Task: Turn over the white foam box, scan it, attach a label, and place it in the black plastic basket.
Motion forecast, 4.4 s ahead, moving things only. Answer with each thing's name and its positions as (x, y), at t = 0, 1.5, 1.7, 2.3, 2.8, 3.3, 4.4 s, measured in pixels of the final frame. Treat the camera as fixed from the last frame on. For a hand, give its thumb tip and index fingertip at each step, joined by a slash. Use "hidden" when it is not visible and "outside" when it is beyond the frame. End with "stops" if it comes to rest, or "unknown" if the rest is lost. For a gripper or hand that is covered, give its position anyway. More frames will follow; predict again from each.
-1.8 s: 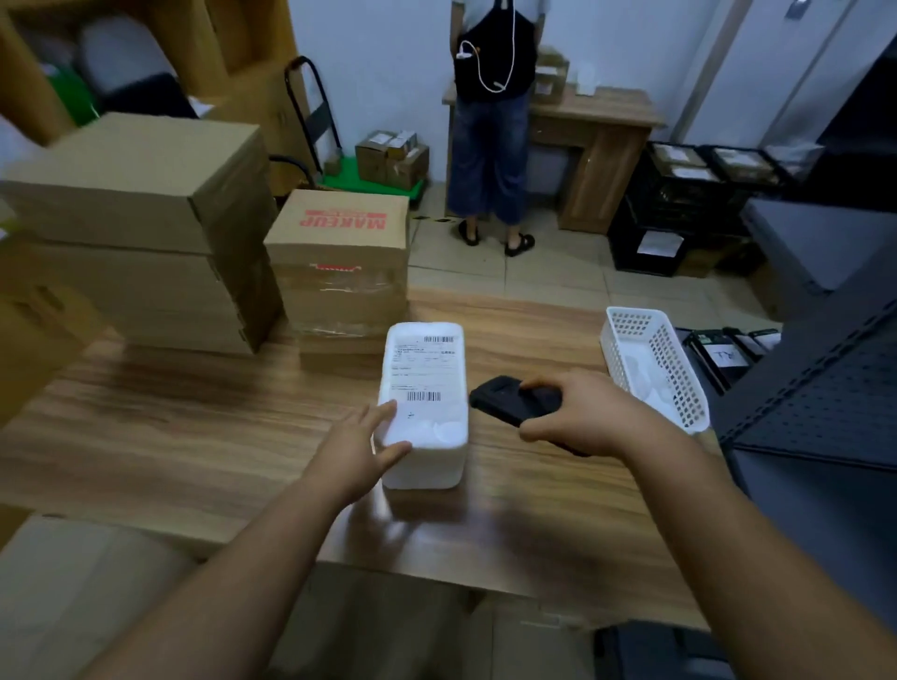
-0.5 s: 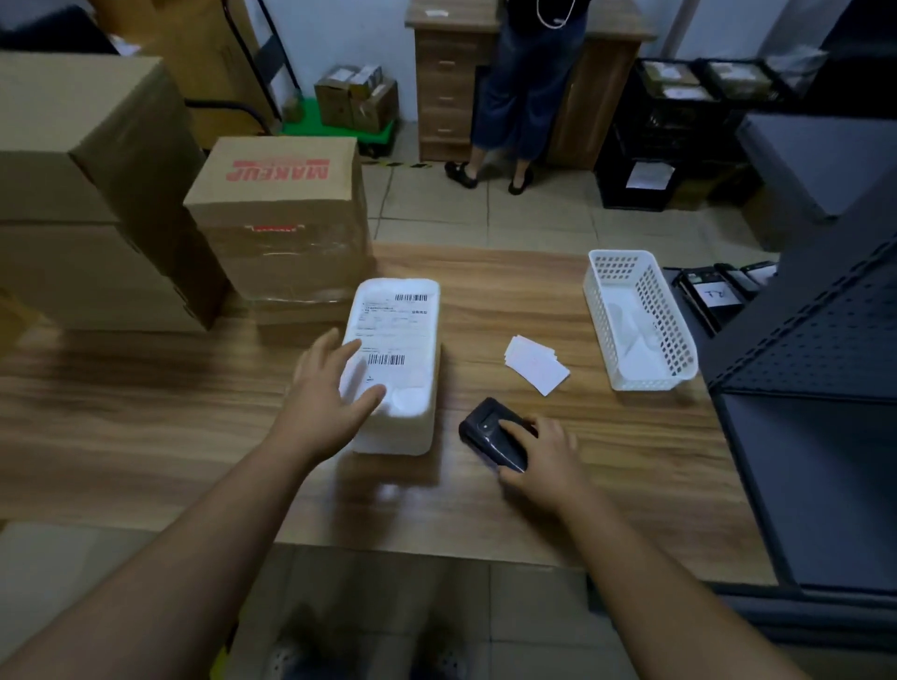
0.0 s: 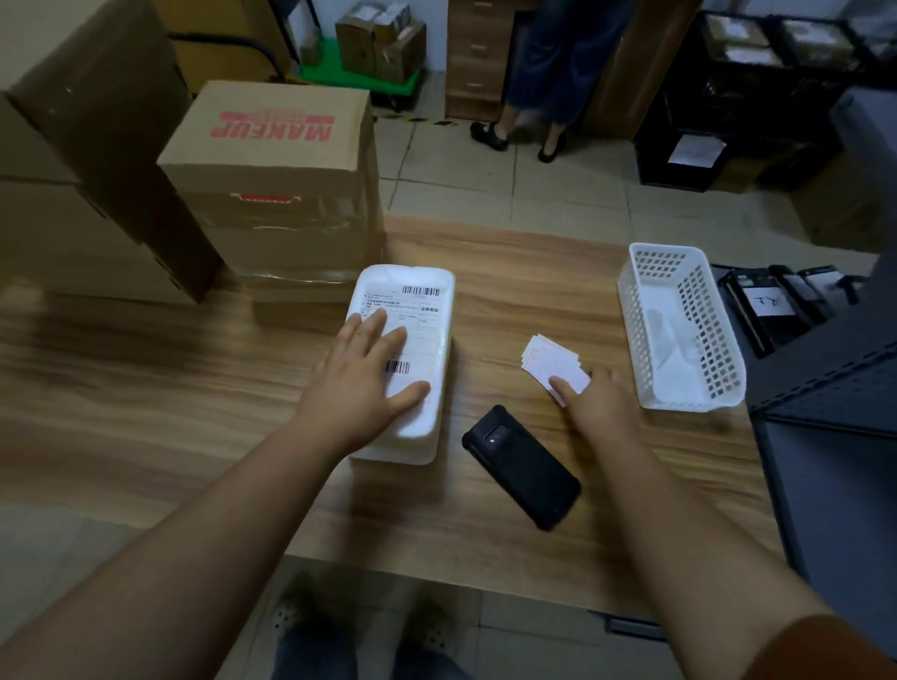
white label with red stamp: (561, 370) (442, 352) (403, 310) (413, 291) (387, 290) (381, 302) (404, 298)
left hand: (422, 382)/(399, 322) (424, 335)/(418, 287) (380, 299)/(366, 263) (416, 314)/(417, 272) (415, 325)/(427, 265) (414, 313)/(425, 267) (380, 240)/(374, 166)
right hand: (554, 378)/(590, 373) (456, 360)/(464, 351) (466, 334)/(460, 325) (453, 316)/(454, 321) (432, 310)/(423, 319) (437, 331)/(421, 320) (463, 288)/(458, 272)

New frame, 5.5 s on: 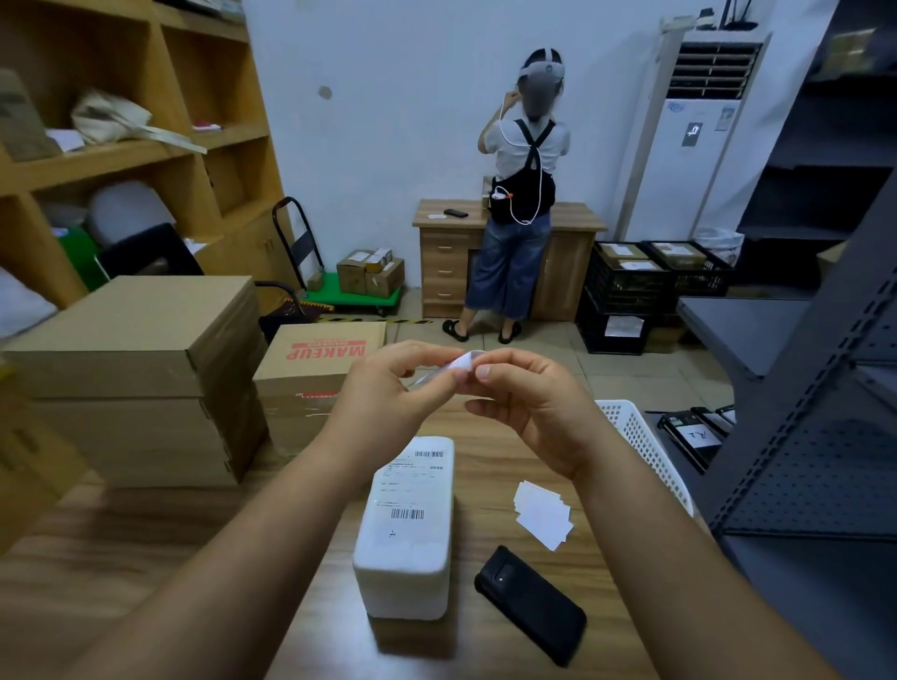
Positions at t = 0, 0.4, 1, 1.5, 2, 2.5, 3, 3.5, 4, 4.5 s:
white label with red stamp: (455, 366) (420, 349) (507, 353) (642, 392) (563, 406) (485, 424) (412, 471) (415, 534) (395, 550) (400, 550)
translucent label backing: hidden hidden hidden (639, 405) (634, 464) hidden hidden hidden hidden hidden
left hand: (464, 368)/(474, 350) (426, 354)/(435, 337) (487, 347)/(495, 358) (625, 382)/(639, 387) (542, 400)/(552, 401) (470, 411)/(478, 417) (390, 468)/(387, 481) (364, 530)/(372, 505) (366, 544)/(373, 515) (388, 560)/(388, 521)
right hand: (475, 374)/(468, 369) (431, 353)/(424, 354) (527, 370)/(518, 371) (653, 400)/(643, 404) (653, 450)/(647, 440) (473, 441)/(467, 419) (429, 471)/(425, 472) (435, 527)/(442, 540) (416, 535)/(427, 543) (410, 559)/(422, 522)

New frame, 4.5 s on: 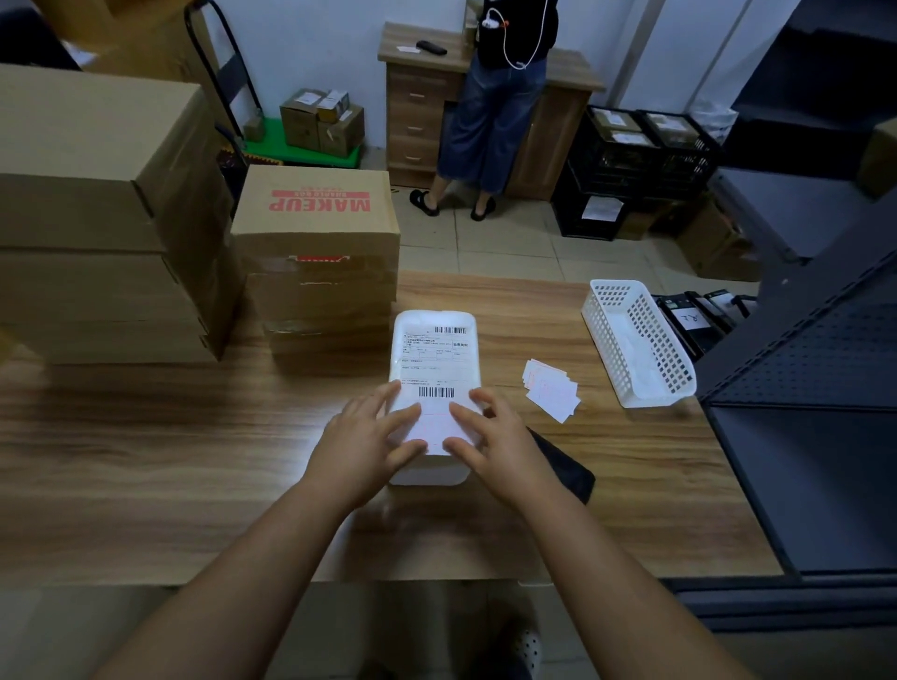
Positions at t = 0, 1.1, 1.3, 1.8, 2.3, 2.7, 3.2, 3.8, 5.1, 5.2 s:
white foam box: (433, 390) (438, 386) (444, 383) (383, 227) hidden hidden hidden hidden hidden hidden
white label with red stamp: (435, 428) (444, 422) (453, 418) (415, 340) hidden hidden hidden hidden hidden hidden
left hand: (425, 438)/(417, 400) (422, 462)/(386, 384) (446, 452)/(419, 379) (416, 403)/(303, 274) unknown
right hand: (448, 436)/(454, 400) (474, 455)/(483, 382) (471, 450)/(473, 363) (459, 379)/(470, 217) unknown

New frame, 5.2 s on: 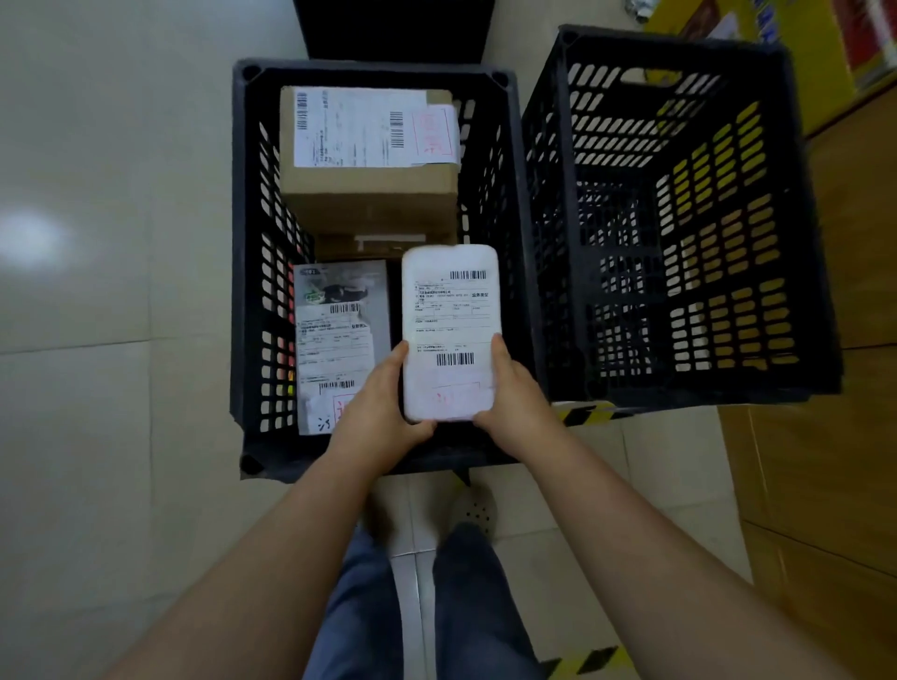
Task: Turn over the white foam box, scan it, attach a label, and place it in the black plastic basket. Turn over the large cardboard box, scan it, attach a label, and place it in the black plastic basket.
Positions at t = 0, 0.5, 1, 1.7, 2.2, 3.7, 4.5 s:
left hand: (442, 423)/(406, 337) (413, 395)/(379, 315) unknown

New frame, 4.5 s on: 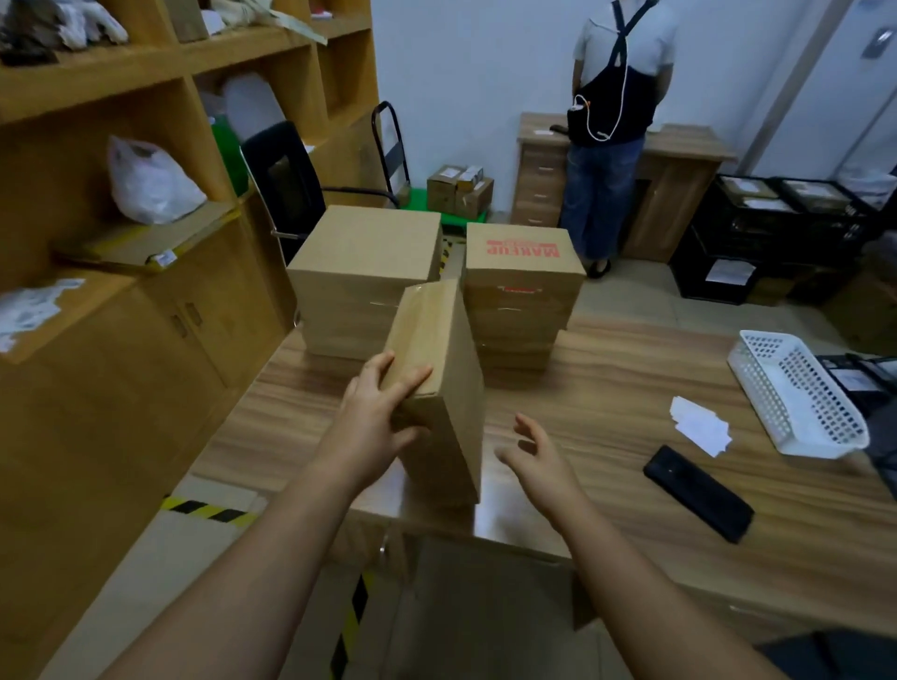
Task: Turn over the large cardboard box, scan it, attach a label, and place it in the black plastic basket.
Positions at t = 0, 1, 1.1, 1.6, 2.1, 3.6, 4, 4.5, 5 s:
black handheld scanner: (698, 492) (698, 492) (698, 492) (671, 475) (689, 482) (678, 484) (694, 496) stops
large flat cardboard box: (440, 386) (509, 415) (515, 423) (570, 424) stops
white label with red stamp: hidden hidden hidden hidden hidden (716, 423) (711, 421) (713, 422) (668, 393)
left hand: (420, 431)/(428, 361) (505, 462)/(484, 422) (513, 466)/(495, 430) (572, 460)/(547, 424) (575, 459)/(546, 424) (638, 435)/(616, 405) (642, 434)/(614, 407) (650, 431)/(616, 403) (649, 383)/(626, 363)
right hand: (495, 448)/(512, 414) (548, 456)/(585, 423) (554, 470)/(576, 438) (675, 476)/(688, 445) (706, 509)/(699, 464) (692, 511)/(687, 467) (710, 429)/(727, 425) (725, 425)/(729, 428) (669, 384)/(669, 382)

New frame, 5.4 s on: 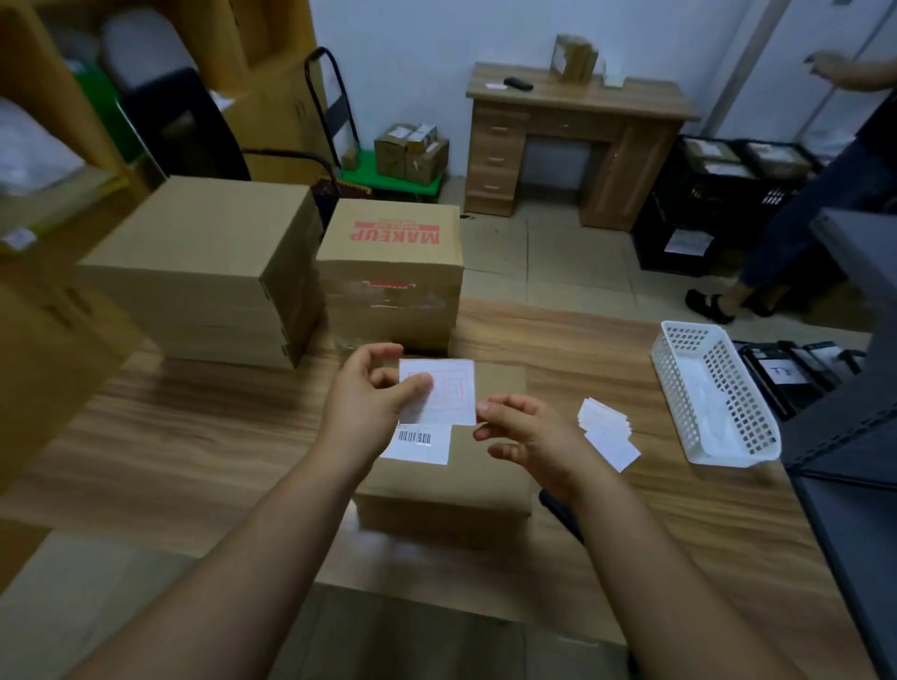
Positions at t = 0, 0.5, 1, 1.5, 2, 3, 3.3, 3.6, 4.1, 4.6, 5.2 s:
white label with red stamp: (437, 391) (453, 361) (507, 313) (573, 286) (632, 276) (423, 155) (459, 149) (608, 164) (772, 132) (788, 137) (804, 177)
left hand: (425, 375)/(404, 350) (442, 337)/(415, 310) (521, 345)/(511, 310) (584, 303)/(583, 255) (617, 289)/(659, 258) (416, 191)/(424, 156) (442, 200)/(460, 191) (580, 209)/(597, 196) (723, 185)/(724, 176) (757, 184)/(747, 177) (771, 205)/(786, 202)
right hand: (475, 409)/(475, 410) (496, 356)/(490, 347) (529, 341)/(541, 335) (606, 294)/(588, 287) (631, 292)/(613, 288) (439, 187)/(411, 184) (447, 192)/(432, 204) (574, 210)/(566, 211) (730, 179)/(721, 177) (743, 186)/(729, 189) (782, 212)/(764, 220)

